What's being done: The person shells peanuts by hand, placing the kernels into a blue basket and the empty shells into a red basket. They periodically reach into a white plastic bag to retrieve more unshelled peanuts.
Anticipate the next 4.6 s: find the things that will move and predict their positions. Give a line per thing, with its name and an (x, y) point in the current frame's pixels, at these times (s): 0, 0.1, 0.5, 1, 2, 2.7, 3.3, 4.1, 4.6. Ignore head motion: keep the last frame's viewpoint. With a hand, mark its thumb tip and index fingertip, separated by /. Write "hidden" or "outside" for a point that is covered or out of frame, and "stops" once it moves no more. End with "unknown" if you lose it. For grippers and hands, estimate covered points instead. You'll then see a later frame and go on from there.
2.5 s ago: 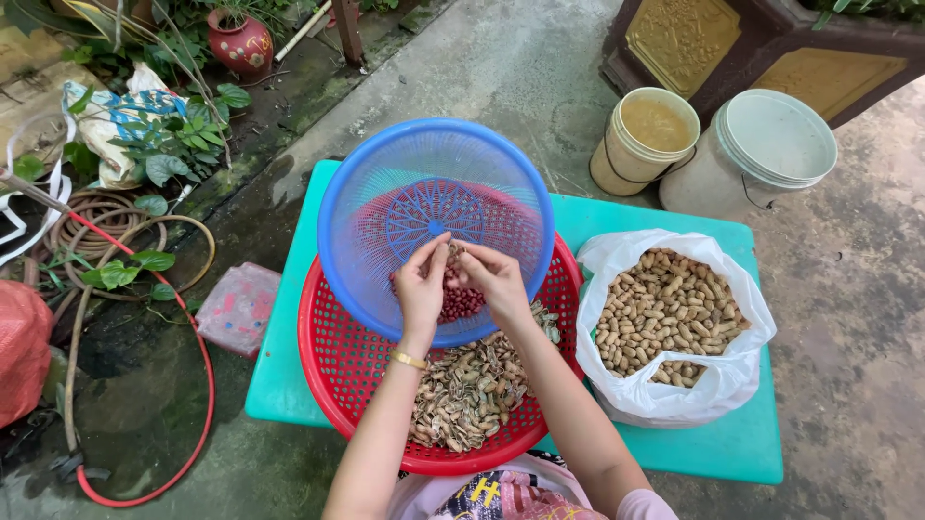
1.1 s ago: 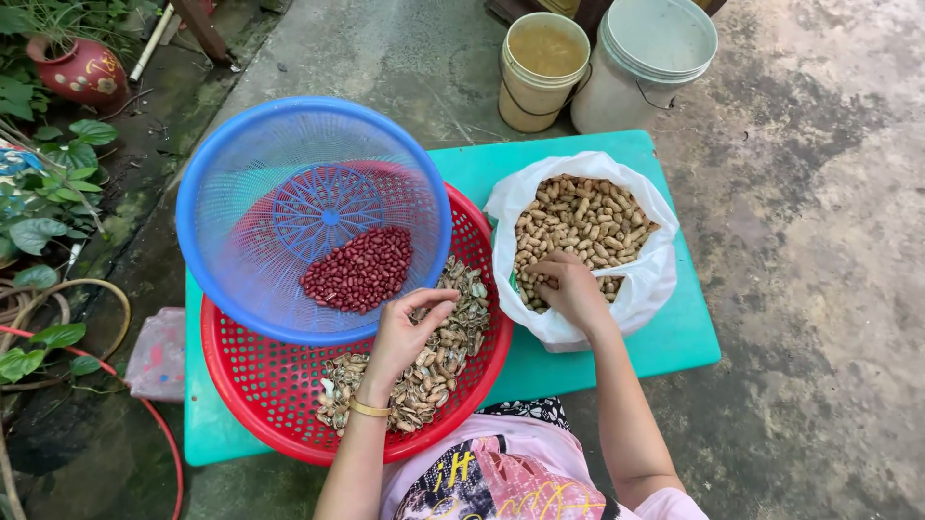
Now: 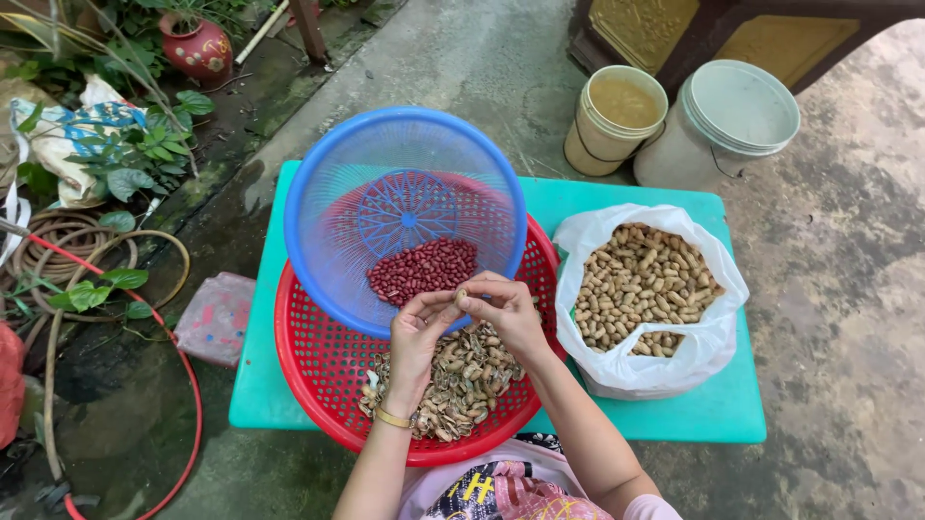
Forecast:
peanut pod: (461, 295) (454, 292) (447, 291) (442, 292) (430, 255) (463, 289) hidden hidden hidden
peanut pod: hidden hidden hidden hidden hidden hidden hidden (499, 301) (446, 274)
left hand: (455, 308)/(453, 294) (449, 303)/(449, 286) (438, 293)/(446, 282) (434, 286)/(444, 282) (425, 243)/(426, 225) (421, 261)/(425, 249) (514, 301)/(520, 292) (496, 315)/(494, 303) (442, 277)/(447, 273)
right hand: (463, 303)/(459, 297) (455, 298)/(450, 291) (447, 298)/(444, 291) (444, 293)/(438, 285) (441, 261)/(434, 249) (470, 286)/(461, 283) (615, 316)/(609, 299) (507, 306)/(503, 301) (454, 276)/(449, 269)

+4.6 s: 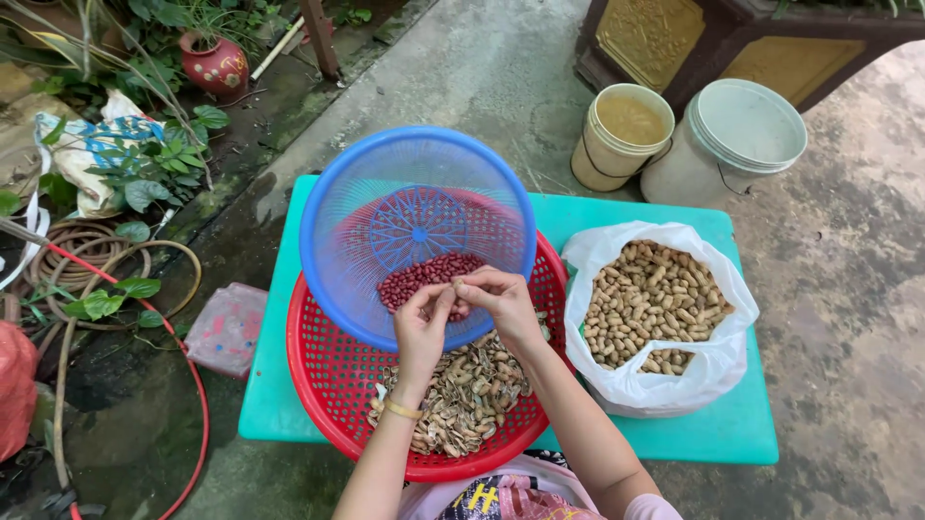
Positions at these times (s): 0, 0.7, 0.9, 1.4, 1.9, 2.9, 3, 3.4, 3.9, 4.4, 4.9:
peanut pod: (455, 287) (431, 259) (437, 260) (471, 276) hidden hidden hidden hidden hidden hidden hidden
peanut pod: hidden hidden hidden hidden hidden (498, 299) (485, 299) (456, 293) (458, 285) (443, 284) (445, 276)
left hand: (452, 291)/(457, 287) (423, 255)/(435, 264) (426, 254)/(435, 260) (418, 257)/(422, 253) (507, 329)/(509, 320) (494, 308)/(495, 294) (483, 306)/(484, 293) (457, 296)/(458, 286) (457, 295)/(449, 288) (444, 286)/(450, 296) (435, 266)/(447, 274)
right hand: (463, 290)/(458, 283) (441, 261)/(436, 253) (449, 258)/(443, 251) (473, 280)/(469, 271) (647, 304)/(643, 294) (510, 316)/(514, 295) (503, 316)/(502, 296) (474, 303)/(469, 291) (465, 287)/(457, 282) (453, 286)/(448, 284) (457, 270)/(448, 269)

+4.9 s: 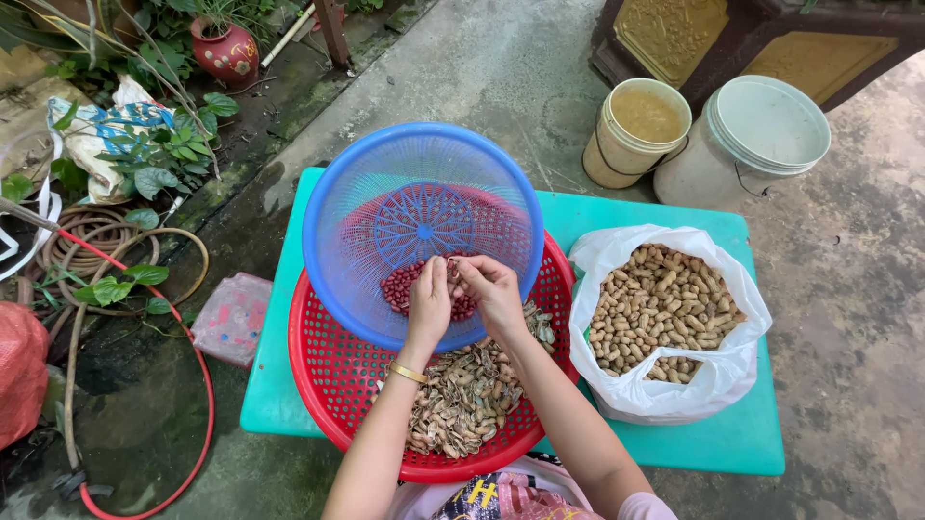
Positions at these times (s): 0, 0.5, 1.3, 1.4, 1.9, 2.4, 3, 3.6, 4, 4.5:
peanut pod: hidden hidden hidden hidden (622, 305) (534, 325) (501, 320) (453, 278) (441, 272) (442, 269)
left hand: (441, 259)/(453, 267) (450, 251)/(447, 250) (490, 301)/(491, 301) (503, 307)/(504, 305) (548, 332)/(551, 328) (534, 336)/(533, 320) (496, 330)/(493, 308) (445, 285)/(451, 270) (433, 278)/(442, 269) (431, 270)/(443, 264)
right hand: (464, 263)/(455, 262) (469, 260)/(461, 250) (640, 279)/(636, 268) (628, 280)/(624, 269) (622, 314)/(626, 298) (548, 335)/(542, 325) (503, 319)/(494, 321) (456, 287)/(448, 276) (445, 283)/(437, 272) (443, 277)/(438, 271)

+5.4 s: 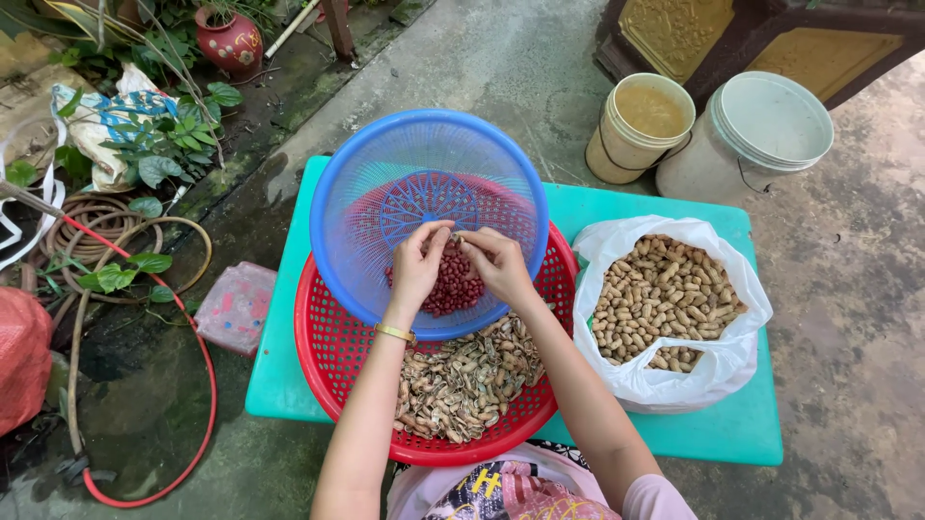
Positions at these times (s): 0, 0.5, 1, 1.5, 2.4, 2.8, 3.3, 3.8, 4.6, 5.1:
peanut pod: hidden hidden hidden hidden (611, 301) (525, 294) (481, 289) (468, 271) (473, 289) hidden
left hand: (446, 231)/(451, 224) (450, 239)/(449, 225) (457, 236)/(455, 227) (469, 329)/(477, 311) (566, 331)/(567, 303) (522, 306)/(520, 288) (479, 297)/(477, 283) (457, 276)/(458, 262) (421, 266)/(416, 264) (427, 292)/(429, 280)
right hand: (463, 247)/(457, 238) (474, 246)/(461, 226) (487, 246)/(467, 220) (628, 269)/(626, 259) (617, 311)/(623, 303) (532, 313)/(541, 307) (492, 300)/(491, 290) (476, 263)/(472, 262) (485, 288)/(481, 280) (507, 330)/(501, 323)

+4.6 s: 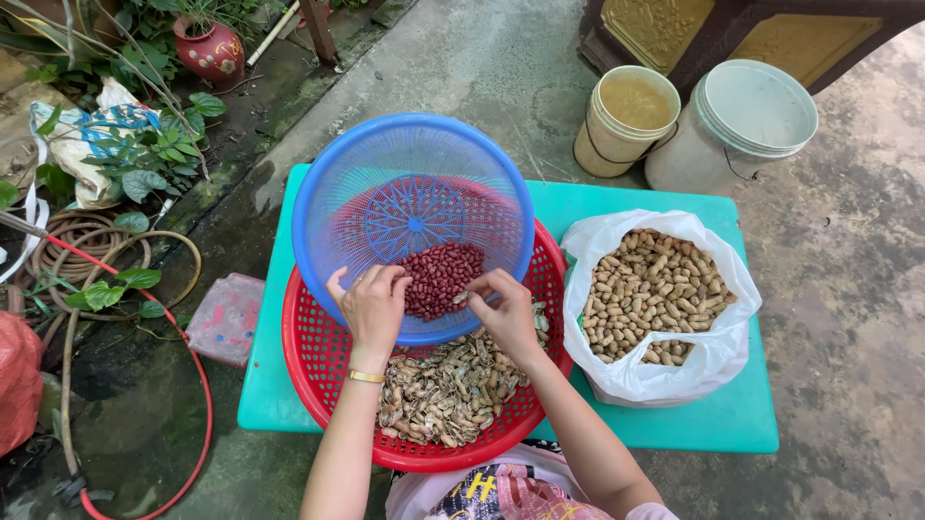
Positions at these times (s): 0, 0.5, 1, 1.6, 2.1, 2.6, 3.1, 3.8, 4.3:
peanut pod: hidden hidden hidden (542, 310) (478, 295) (454, 290) (454, 267) hidden hidden
left hand: (408, 277)/(403, 275) (414, 303)/(416, 291) (510, 351)/(513, 327) (540, 321)/(540, 303) (477, 300)/(479, 292) (455, 297)/(451, 286) (428, 270)/(430, 260) (491, 336)/(495, 320) (532, 358)/(535, 343)
right hand: (473, 296)/(469, 288) (497, 338)/(491, 331) (612, 313)/(603, 296) (547, 323)/(547, 305) (492, 317)/(489, 304) (465, 294)/(457, 282) (461, 257)/(455, 254) (578, 312)/(571, 300) (603, 309)/(607, 305)

